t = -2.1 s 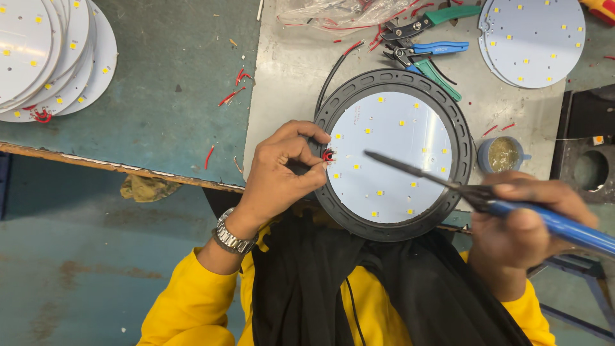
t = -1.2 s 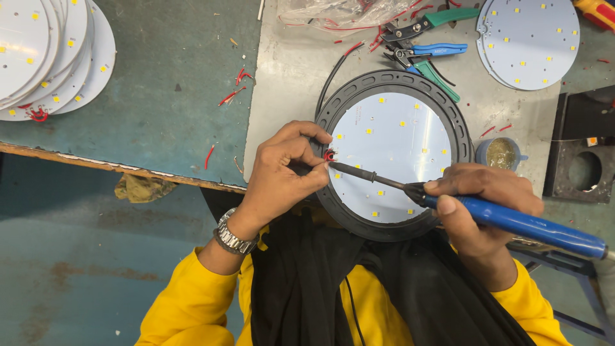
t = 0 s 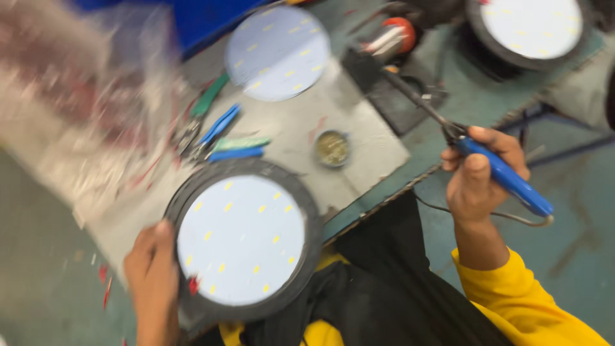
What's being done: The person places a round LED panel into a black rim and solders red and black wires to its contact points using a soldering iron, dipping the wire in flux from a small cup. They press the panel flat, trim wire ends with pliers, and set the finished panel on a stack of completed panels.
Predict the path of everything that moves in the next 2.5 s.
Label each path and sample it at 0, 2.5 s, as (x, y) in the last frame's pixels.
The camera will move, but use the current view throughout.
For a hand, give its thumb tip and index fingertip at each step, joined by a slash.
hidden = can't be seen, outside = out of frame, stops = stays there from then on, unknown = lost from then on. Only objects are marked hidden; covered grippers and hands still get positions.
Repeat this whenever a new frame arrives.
blue-handled soldering iron: (468, 146) (493, 116)
right hand: (479, 160)/(477, 136) (484, 140)/(496, 122)

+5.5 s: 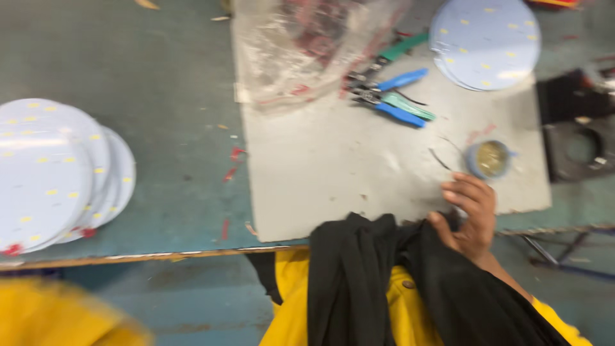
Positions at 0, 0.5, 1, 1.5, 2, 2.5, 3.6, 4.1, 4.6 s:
round LED lamp with black rim: hidden hidden outside (141, 79) (264, 162) (281, 182) (288, 164) stops
olive-yellow cloth rag: hidden outside outside hidden hidden hidden outside (257, 30) (254, 46)
right hand: (429, 208)/(448, 193) (429, 176)/(442, 154) (411, 210)/(428, 195) (416, 216)/(428, 203) (461, 208)/(469, 200) outside outside outside (275, 106)/(254, 96)

